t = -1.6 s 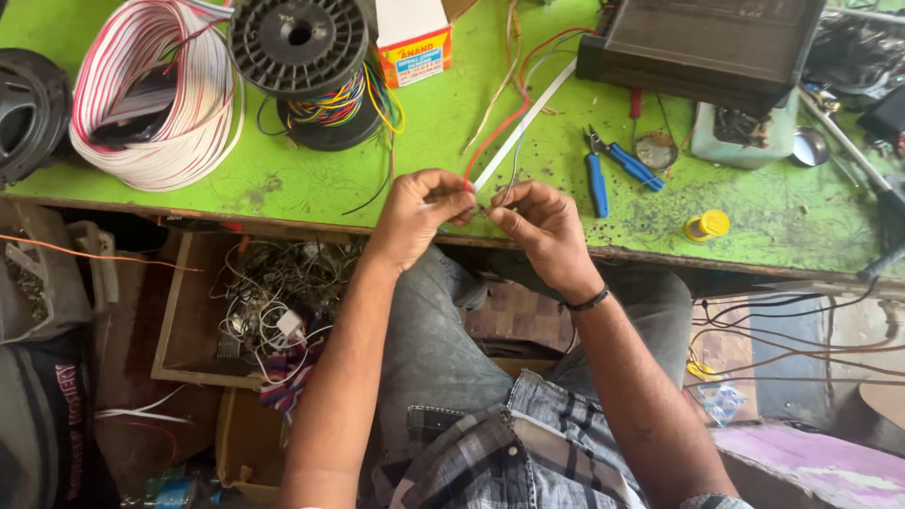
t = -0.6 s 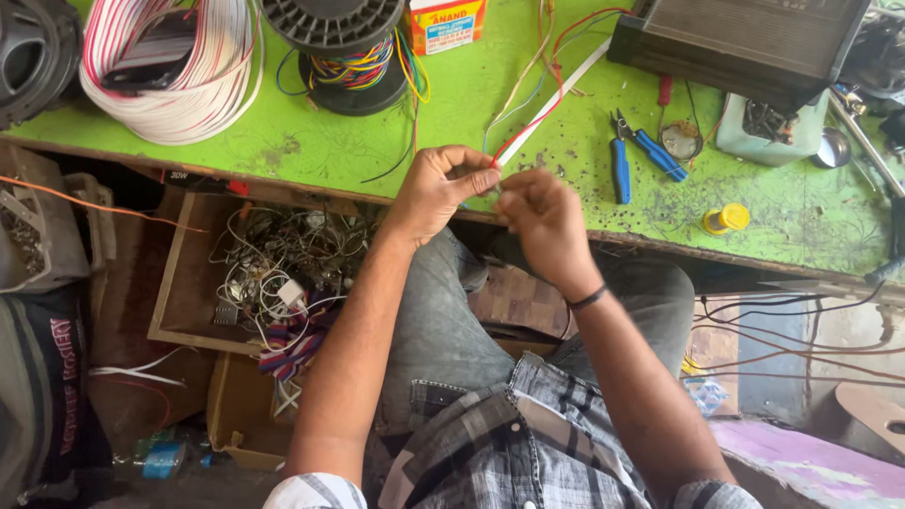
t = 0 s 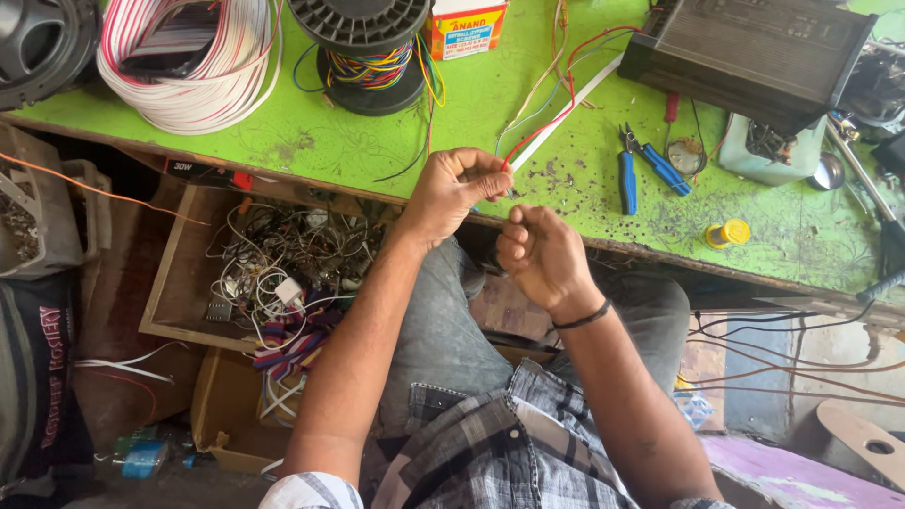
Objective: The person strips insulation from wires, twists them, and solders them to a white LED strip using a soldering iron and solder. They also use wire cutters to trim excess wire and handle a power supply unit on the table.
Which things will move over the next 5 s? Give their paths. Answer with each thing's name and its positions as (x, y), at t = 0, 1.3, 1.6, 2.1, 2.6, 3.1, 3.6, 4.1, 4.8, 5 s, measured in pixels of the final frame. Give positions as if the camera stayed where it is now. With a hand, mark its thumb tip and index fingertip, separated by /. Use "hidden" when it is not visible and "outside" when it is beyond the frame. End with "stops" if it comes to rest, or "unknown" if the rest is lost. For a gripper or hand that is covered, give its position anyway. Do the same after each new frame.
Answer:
red power supply lead: (568, 102) (553, 82) (576, 96) (554, 86) (560, 95) (560, 93) (561, 92) (562, 93) (548, 131) (535, 138)
thin grey-blue power supply lead: (534, 110) (567, 138) (585, 128) (566, 102) (547, 135) (543, 136) (544, 134) (544, 138) (534, 147) (547, 132)
left hand: (507, 179)/(508, 174) (499, 161)/(500, 160) (500, 188)/(494, 180) (500, 194)/(492, 184) (498, 187)/(492, 183) (498, 191)/(489, 184) stops
right hand: (526, 207)/(509, 216) (601, 219)/(595, 206) (568, 188)/(562, 183) (524, 182)/(525, 171) (519, 186)/(520, 179) (517, 186)/(518, 179) (519, 188)/(520, 182) (515, 192)/(522, 183) (515, 193)/(523, 184) (520, 186)/(521, 179)

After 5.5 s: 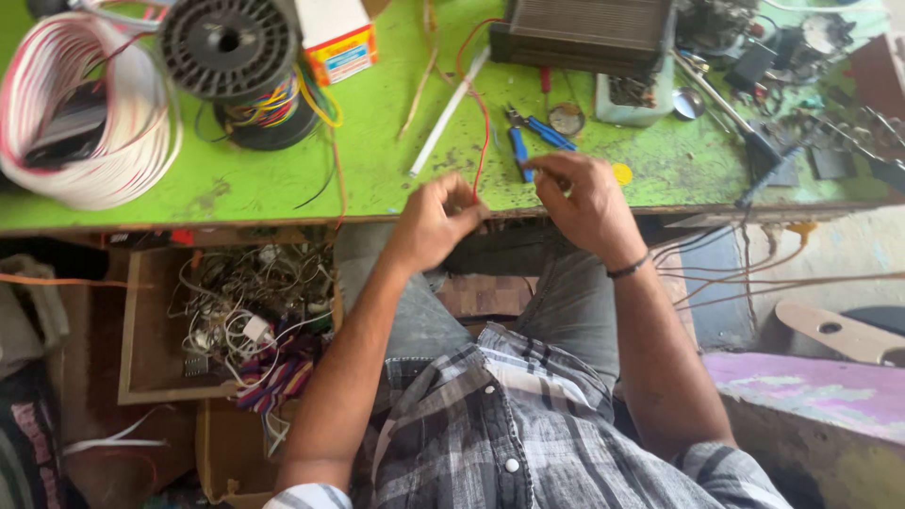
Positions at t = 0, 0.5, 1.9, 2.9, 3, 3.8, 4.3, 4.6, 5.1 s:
black power supply box: (587, 31) outside outside stops
red power supply lead: (484, 113) (478, 110) outside hidden hidden hidden hidden hidden hidden
left hand: (481, 210)/(474, 209) (453, 229)/(443, 234) outside (480, 187)/(476, 184) (512, 166)/(505, 164) (527, 175)/(514, 176) (527, 173)/(514, 172) (526, 172)/(513, 175) (514, 167)/(515, 159)
right hand: (544, 186)/(532, 169) (552, 96)/outside outside outside (689, 121)/(696, 99) (604, 44)/(611, 41) (595, 55)/(623, 36) (619, 19)/(633, 18) (556, 167)/(550, 177)

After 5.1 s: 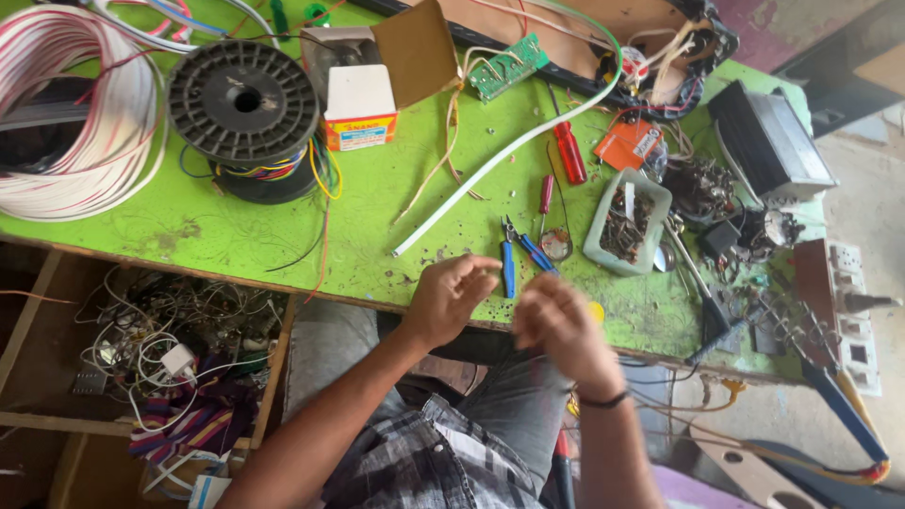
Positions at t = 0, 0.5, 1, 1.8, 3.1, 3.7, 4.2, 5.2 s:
black power supply box: (768, 141) (768, 141) (768, 141) (768, 141) (768, 141) (766, 139) (791, 135) (625, 191)
short red and black wire pair: hidden (461, 400) (414, 430) (461, 378) (474, 287) stops
left hand: (496, 283)/(497, 272) (428, 326)/(442, 319) (401, 327)/(418, 332) (460, 337)/(467, 337) (402, 272)/(395, 252) (607, 160)/(590, 151) (638, 82)/(630, 88) (429, 268)/(435, 273)
right hand: (534, 293)/(527, 298) (517, 316)/(507, 302) (564, 205)/(576, 202) (446, 407)/(451, 396) (828, 308)/(842, 314) (732, 143)/(824, 104) (768, 153)/(860, 108) (593, 239)/(642, 174)

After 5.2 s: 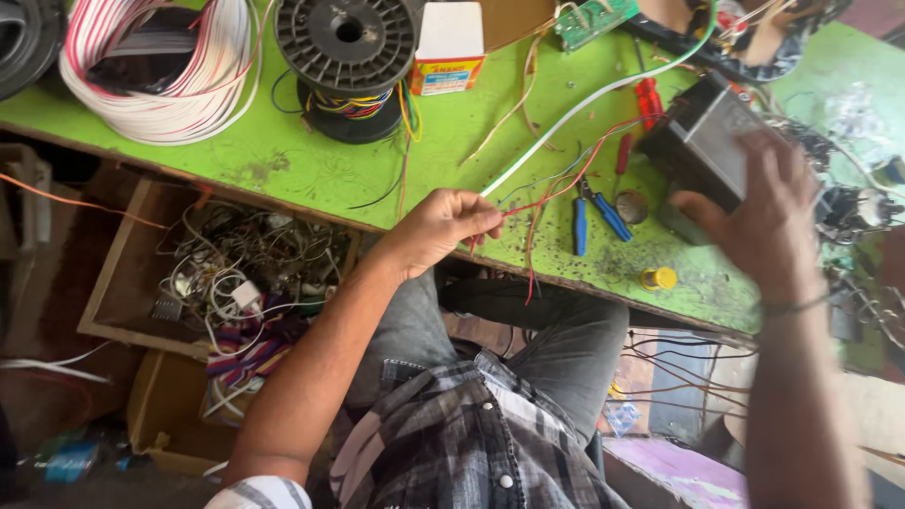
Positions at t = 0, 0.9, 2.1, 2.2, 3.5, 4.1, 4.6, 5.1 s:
black power supply box: (724, 148) (732, 161) (732, 161) (732, 161) (780, 165) (847, 105) (873, 128) (871, 128)
red power supply lead: (577, 177) (562, 153) (572, 152) (572, 152) (609, 170) (677, 134) (736, 91) (795, 79)
thin grey-blue power supply lead: (544, 178) (543, 180) (554, 159) (554, 159) (558, 153) (558, 153) hidden hidden
left hand: (498, 220)/(502, 226) (463, 197)/(456, 195) (461, 198)/(460, 191) (462, 198)/(460, 190) (500, 218)/(504, 211) (599, 163)/(592, 161) (696, 94)/(677, 110) (676, 104)/(672, 82)
right hand: (673, 203)/(741, 133) (490, 219)/(493, 214) (478, 210)/(480, 201) (479, 211)/(481, 202) (627, 221)/(677, 131) (803, 168)/(854, 125) (826, 138)/outside outside

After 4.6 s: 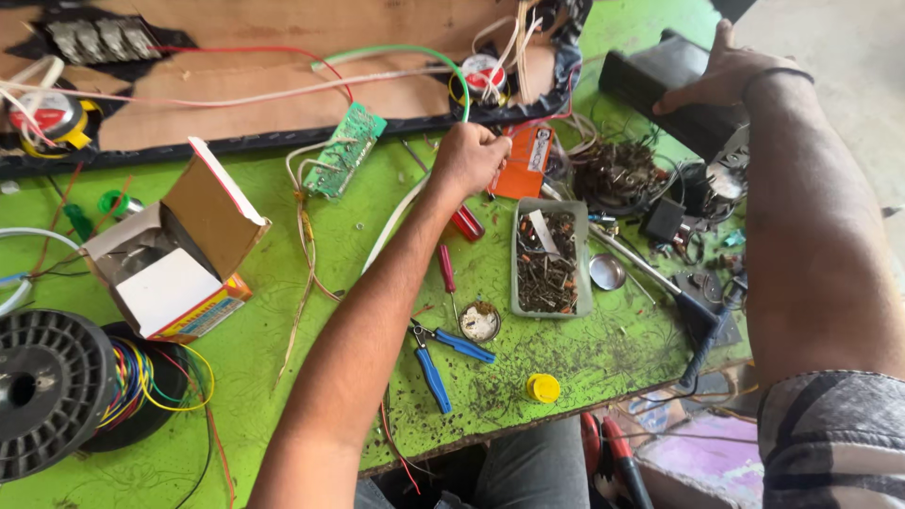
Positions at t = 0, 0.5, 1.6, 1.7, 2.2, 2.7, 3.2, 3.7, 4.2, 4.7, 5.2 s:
red power supply lead: (537, 124) (575, 100) hidden hidden hidden hidden hidden hidden hidden hidden hidden
short red and black wire pair: (390, 431) (390, 431) (390, 431) (390, 431) (383, 393) (415, 405) (444, 474) (425, 503) (370, 494) (357, 502) outside
blue-handled wire cutters: (440, 358) (440, 358) (440, 358) (440, 358) (440, 358) (440, 358) (440, 358) (440, 358) (440, 358) (424, 379) outside
left hand: (507, 141)/(500, 160) (482, 176)/(469, 154) (252, 409)/(258, 410) (306, 386)/(308, 382) (408, 426)/(411, 416) (412, 346)/(432, 331) (451, 471)/(472, 488) outside (383, 490)/(376, 469) (378, 484)/(386, 479) (393, 504)/(394, 492)
right hand: (650, 118)/(728, 10) (869, 120)/(888, 107) (842, 315)/(865, 282) (581, 384)/(579, 359) (421, 390)/(436, 379) (421, 422)/(432, 417) (481, 443)/(471, 425) (458, 491)/(448, 471) (437, 388)/(459, 342) (436, 382)/(430, 336) outside/(402, 476)

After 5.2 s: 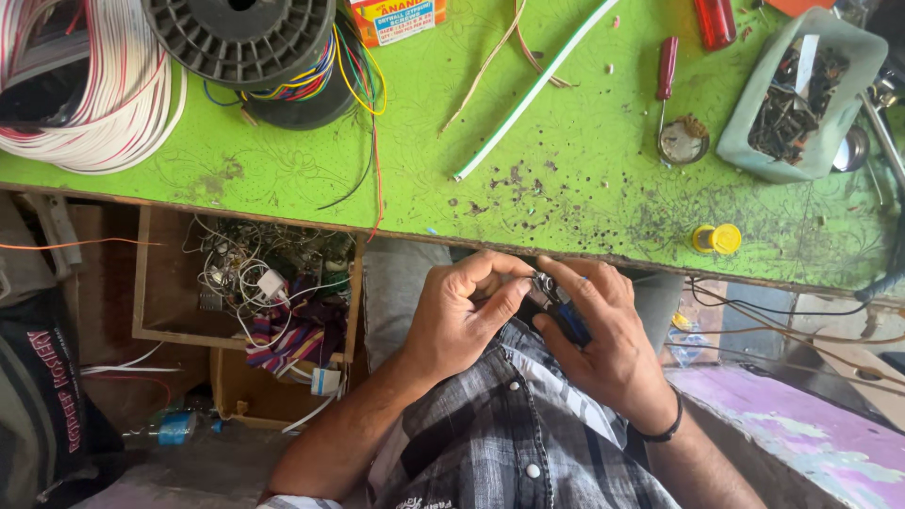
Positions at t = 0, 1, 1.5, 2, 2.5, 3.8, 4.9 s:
short red and black wire pair: (529, 279) (519, 291) (537, 297) (528, 296) stops
blue-handled wire cutters: (563, 308) (555, 315) (636, 288) (561, 320) stops
left hand: (524, 284)/(526, 276) (522, 294)/(517, 287) (517, 303)/(525, 305) (523, 305)/(525, 297) (530, 310)/(526, 306) (524, 304)/(521, 296) (525, 306)/(524, 294)
right hand: (544, 322)/(549, 261) (547, 322)/(540, 280) (579, 320)/(578, 281) (542, 324)/(541, 279) (549, 332)/(544, 295) (538, 322)/(541, 281) (541, 325)/(542, 284)

